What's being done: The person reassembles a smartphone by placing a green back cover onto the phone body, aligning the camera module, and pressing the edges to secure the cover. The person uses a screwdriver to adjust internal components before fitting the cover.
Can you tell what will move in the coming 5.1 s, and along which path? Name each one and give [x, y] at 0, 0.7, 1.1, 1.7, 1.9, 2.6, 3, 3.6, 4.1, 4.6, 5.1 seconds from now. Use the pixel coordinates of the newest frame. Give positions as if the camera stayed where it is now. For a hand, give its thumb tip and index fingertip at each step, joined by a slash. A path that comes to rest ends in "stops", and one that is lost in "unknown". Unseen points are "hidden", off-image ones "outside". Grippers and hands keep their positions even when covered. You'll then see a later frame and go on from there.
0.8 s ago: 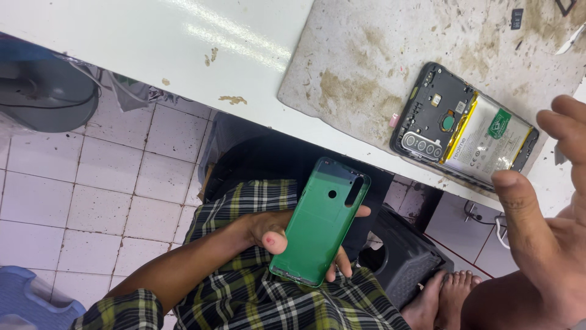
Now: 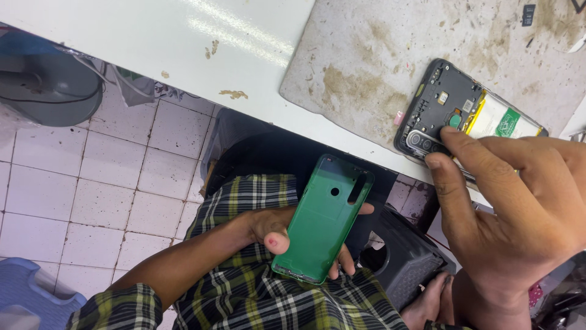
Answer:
silver oblong camera lens cover: [425, 143] [427, 143] [427, 144] [428, 145] [429, 143] [440, 151] [430, 153] [461, 183] [443, 149] [440, 183] [374, 195]
left hand: [273, 238]/[366, 209] [276, 242]/[368, 210] [275, 241]/[366, 209] [275, 240]/[365, 210] [275, 242]/[366, 211] [275, 241]/[365, 210] [275, 242]/[366, 210] [276, 244]/[367, 211] [277, 247]/[369, 210] [280, 249]/[370, 210] [289, 254]/[362, 221]
right hand: [441, 168]/[453, 145] [437, 164]/[456, 152] [431, 167]/[468, 138] [438, 161]/[460, 150] [442, 164]/[464, 149] [450, 169]/[473, 158] [460, 157]/[468, 165] [480, 193]/[496, 186] [458, 160]/[475, 166] [453, 196]/[540, 182] [379, 214]/[409, 224]

